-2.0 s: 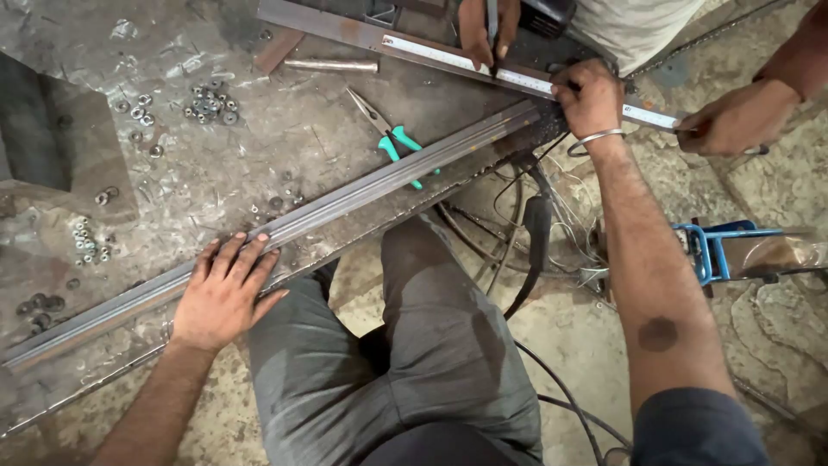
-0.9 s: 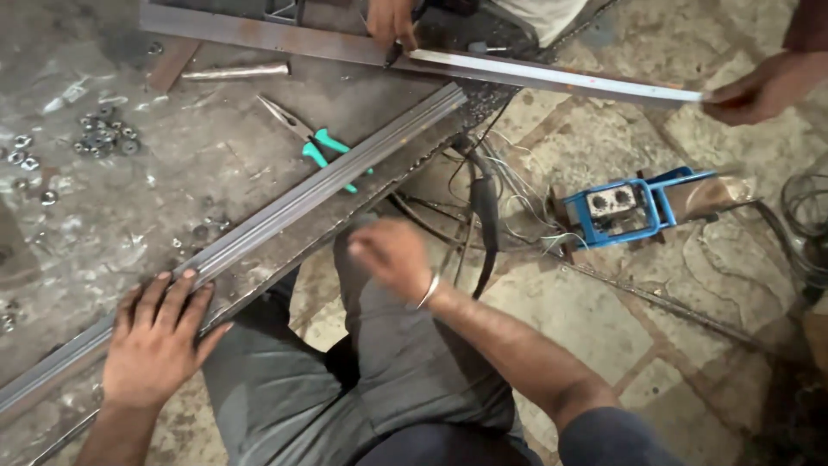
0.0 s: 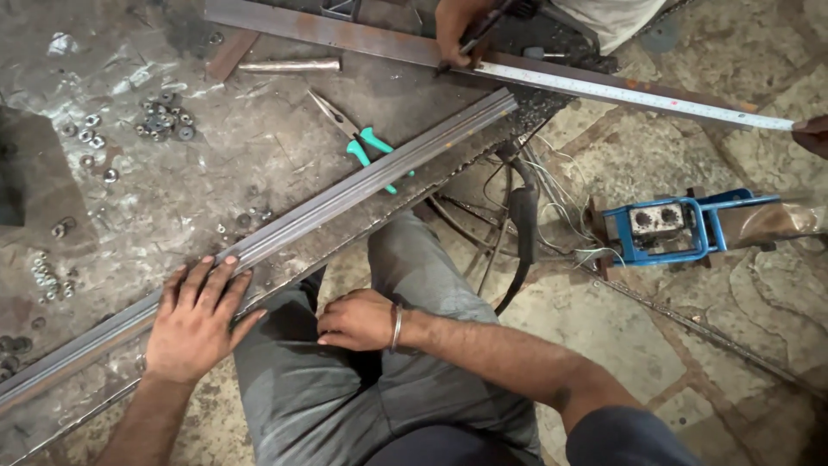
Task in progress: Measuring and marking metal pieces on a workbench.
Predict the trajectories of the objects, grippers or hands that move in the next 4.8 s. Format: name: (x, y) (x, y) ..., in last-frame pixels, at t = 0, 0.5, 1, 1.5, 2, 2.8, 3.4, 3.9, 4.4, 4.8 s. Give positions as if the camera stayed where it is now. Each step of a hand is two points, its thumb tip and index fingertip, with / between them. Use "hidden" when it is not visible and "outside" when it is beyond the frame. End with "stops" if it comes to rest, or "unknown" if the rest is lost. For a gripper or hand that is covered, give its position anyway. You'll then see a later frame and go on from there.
small thin whitish stick: hidden hidden hidden (341, 320) (595, 148) (600, 134) (599, 134) (597, 133) (596, 132) hidden
right hand: (323, 343)/(324, 333) (321, 343)/(321, 332) (323, 342)/(324, 331) (335, 312)/(340, 300) (644, 101)/(612, 112) (625, 91)/(623, 100) (624, 90)/(621, 100) (623, 92)/(620, 104) (621, 90)/(621, 104) (633, 100)/(616, 115)

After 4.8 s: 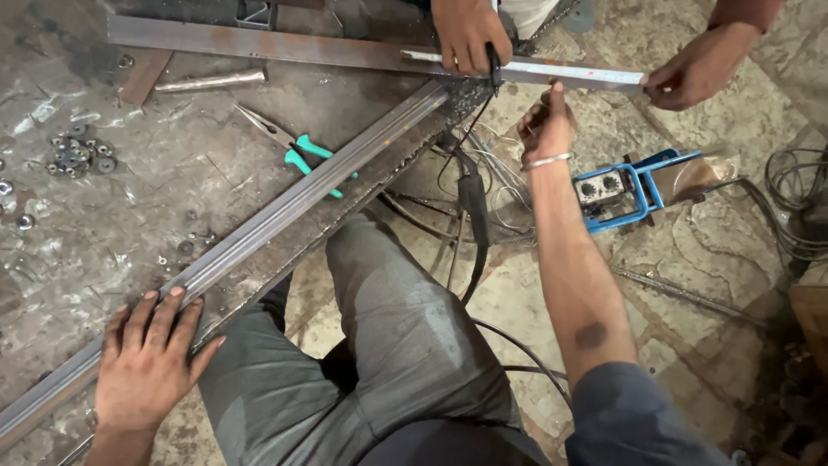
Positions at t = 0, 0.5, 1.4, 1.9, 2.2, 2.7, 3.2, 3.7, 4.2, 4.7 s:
right hand: (560, 83)/(547, 98) (435, 218)/(432, 223) (315, 362)/(318, 348) stops

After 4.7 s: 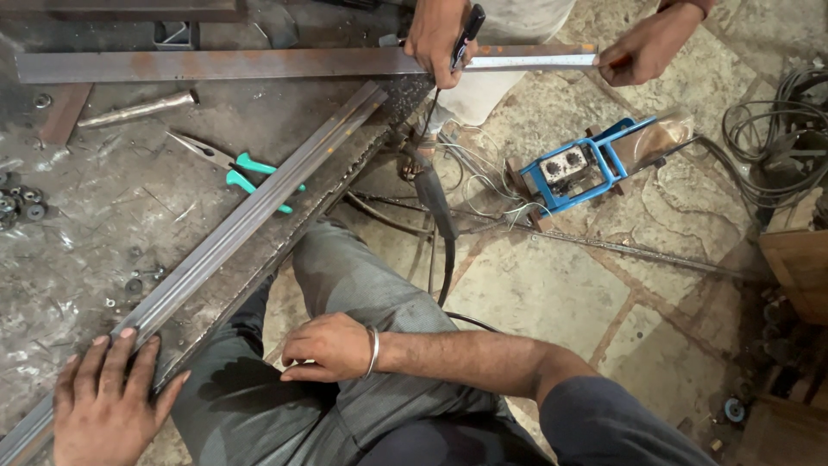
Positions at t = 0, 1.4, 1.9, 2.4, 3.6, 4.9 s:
left hand: (182, 378)/(148, 344) (175, 384)/(138, 348) (186, 387)/(152, 346) (181, 384)/(152, 351) (167, 367)/(138, 335) (192, 378)/(160, 353)
right hand: (286, 380)/(292, 363) (286, 378)/(288, 364) (293, 382)/(296, 365) (279, 390)/(285, 372) (274, 389)/(281, 370) (283, 401)/(291, 382)

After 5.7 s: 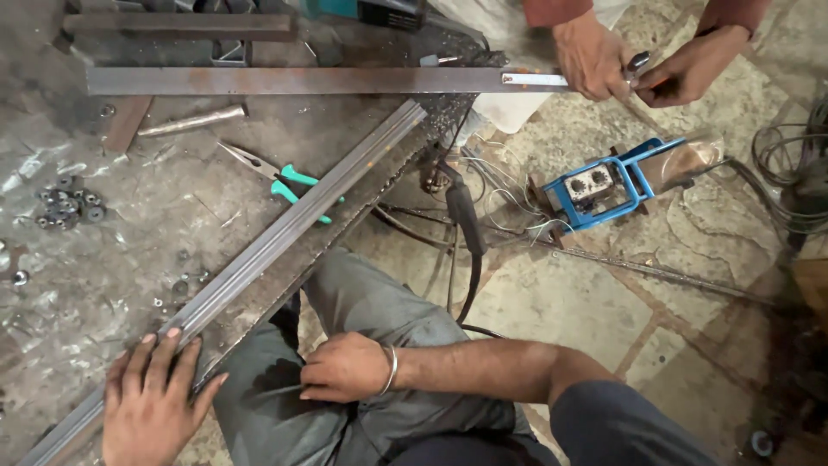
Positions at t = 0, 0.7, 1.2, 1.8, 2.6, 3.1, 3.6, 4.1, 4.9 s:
left hand: (220, 375)/(193, 343) (207, 377)/(153, 348) (122, 377)/(69, 369) (122, 390)/(84, 388) (118, 394)/(93, 393) (119, 396)/(97, 394) (112, 397)/(89, 396) (111, 391)/(91, 393) (115, 377)/(84, 381)

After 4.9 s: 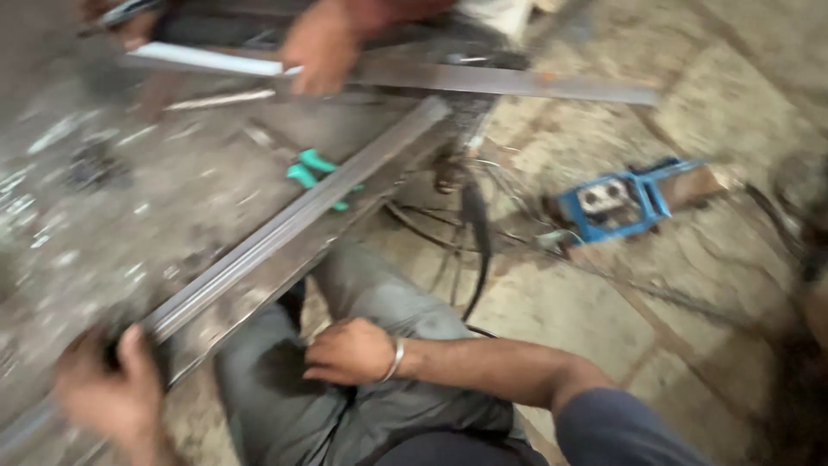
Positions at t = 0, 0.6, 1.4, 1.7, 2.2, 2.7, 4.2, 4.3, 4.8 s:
left hand: (137, 338)/(108, 338) (130, 323)/(94, 324) (126, 325)/(88, 325) (125, 325)/(85, 326) (125, 325)/(88, 325) (125, 324)/(88, 326) (128, 321)/(93, 322) stops

